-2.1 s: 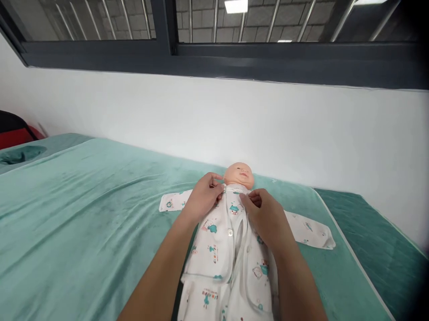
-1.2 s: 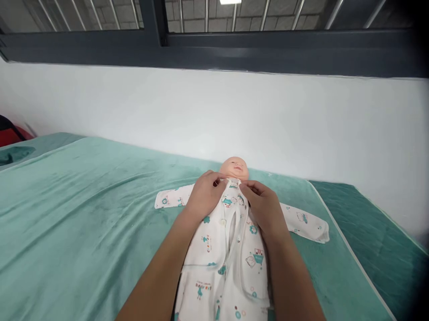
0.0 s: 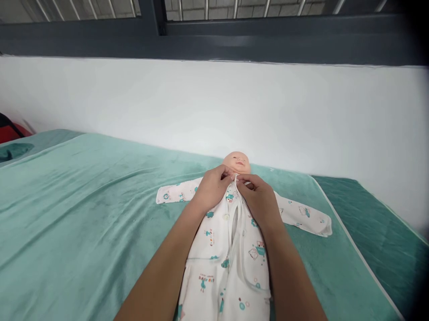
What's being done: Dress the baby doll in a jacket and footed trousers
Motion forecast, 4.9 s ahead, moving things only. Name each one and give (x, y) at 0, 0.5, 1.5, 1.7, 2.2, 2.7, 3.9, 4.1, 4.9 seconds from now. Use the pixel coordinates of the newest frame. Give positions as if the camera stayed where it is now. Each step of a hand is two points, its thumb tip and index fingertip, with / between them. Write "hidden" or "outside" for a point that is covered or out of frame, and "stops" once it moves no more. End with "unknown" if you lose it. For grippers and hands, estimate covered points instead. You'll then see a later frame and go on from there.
left hand: (234, 175)/(236, 179) (233, 179)/(237, 178) (237, 180)/(235, 185) (234, 180)/(232, 186) (235, 176)/(236, 179) (237, 177)/(240, 178) (225, 195)/(220, 200) (227, 194)/(222, 199) (243, 195)/(241, 199)
right hand: (239, 182)/(236, 179) (238, 183)/(237, 179) (244, 178)/(240, 185) (243, 179)/(240, 188) (243, 178)/(240, 190) (243, 179)/(239, 184) (247, 202)/(261, 214) (247, 198)/(256, 210) (243, 191)/(245, 203)

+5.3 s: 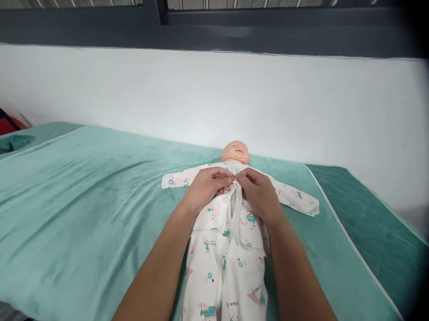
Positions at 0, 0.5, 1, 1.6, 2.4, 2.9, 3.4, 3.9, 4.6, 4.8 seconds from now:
left hand: (237, 179)/(236, 180) (235, 180)/(235, 180) (238, 182)/(234, 181) (238, 182)/(234, 183) (237, 183)/(234, 185) (231, 185)/(233, 183) (233, 183)/(230, 182) (233, 203)/(229, 203) (238, 198)/(232, 200) (235, 198)/(233, 200)
right hand: (239, 176)/(243, 187) (238, 182)/(238, 182) (238, 185)/(238, 182) (238, 185)/(237, 182) (235, 187)/(235, 183) (235, 188)/(235, 184) (233, 194)/(238, 177) (236, 207)/(243, 217) (237, 190)/(240, 207) (235, 189)/(239, 209)

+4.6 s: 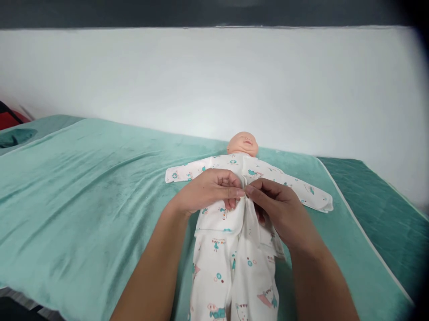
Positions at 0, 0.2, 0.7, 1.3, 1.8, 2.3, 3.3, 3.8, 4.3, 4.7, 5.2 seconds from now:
white printed baby jacket: (241, 191) (243, 191) (245, 191) (245, 192) (243, 193) (241, 192) (241, 193) (239, 199) (240, 199) stops
left hand: (249, 195)/(242, 196) (245, 194)/(242, 196) (244, 197)/(241, 196) (246, 199)/(238, 199) (240, 200)/(239, 201) (234, 202)/(237, 194) (242, 193)/(233, 203) (196, 179)/(204, 164) (171, 185)/(174, 169) (161, 180)/(167, 164) (165, 189)/(167, 175)
right hand: (247, 185)/(250, 204) (245, 184)/(250, 206) (244, 185)/(248, 207) (247, 182)/(247, 199) (245, 182)/(245, 198) (243, 183)/(244, 198) (266, 174)/(258, 178) (263, 179)/(260, 167) (310, 218)/(322, 203) (310, 216)/(320, 202) (313, 219)/(329, 209)

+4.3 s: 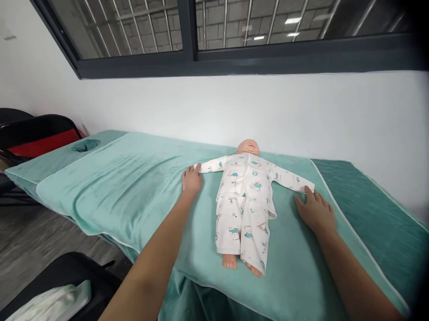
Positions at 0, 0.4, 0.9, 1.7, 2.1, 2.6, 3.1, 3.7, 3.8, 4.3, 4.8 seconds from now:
left hand: (198, 173)/(199, 163) (191, 170)/(194, 160) (194, 175)/(195, 167) (220, 250)/(222, 250) (211, 256)/(212, 257) (232, 271)/(242, 258) (240, 267)/(248, 266) (230, 266)/(235, 258) (228, 265)/(235, 260) (220, 244)/(222, 236) (235, 179)/(232, 175)
right hand: (297, 195)/(308, 187) (297, 194)/(306, 186) (299, 195)/(313, 191) (246, 276)/(243, 255) (244, 262)/(239, 260) (265, 277)/(265, 256) (271, 279)/(267, 273) (268, 280)/(265, 271) (267, 281)/(265, 269) (292, 230)/(292, 219) (268, 182)/(263, 181)

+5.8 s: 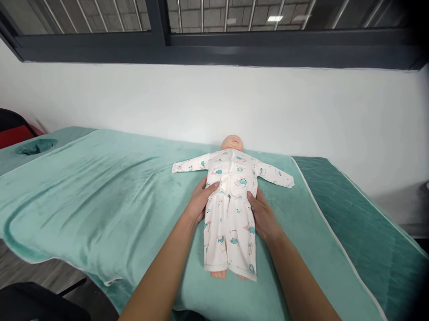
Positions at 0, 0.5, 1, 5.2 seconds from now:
left hand: (220, 183)/(219, 176) (218, 183)/(218, 175) (189, 164)/(195, 163) unknown
right hand: (249, 192)/(249, 179) (248, 193)/(249, 179) (273, 172)/(261, 171) unknown

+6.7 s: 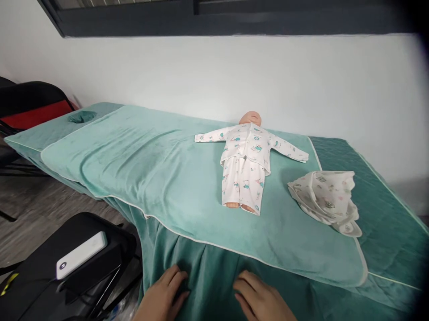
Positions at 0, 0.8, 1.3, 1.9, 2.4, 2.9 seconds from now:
white printed baby jacket: (247, 144) (247, 144) (247, 144) (247, 144) (242, 151) (241, 152)
left hand: (185, 289)/(190, 280) (180, 277)/(178, 288) unknown
right hand: (243, 294)/(234, 296) (209, 257)/(204, 263) unknown

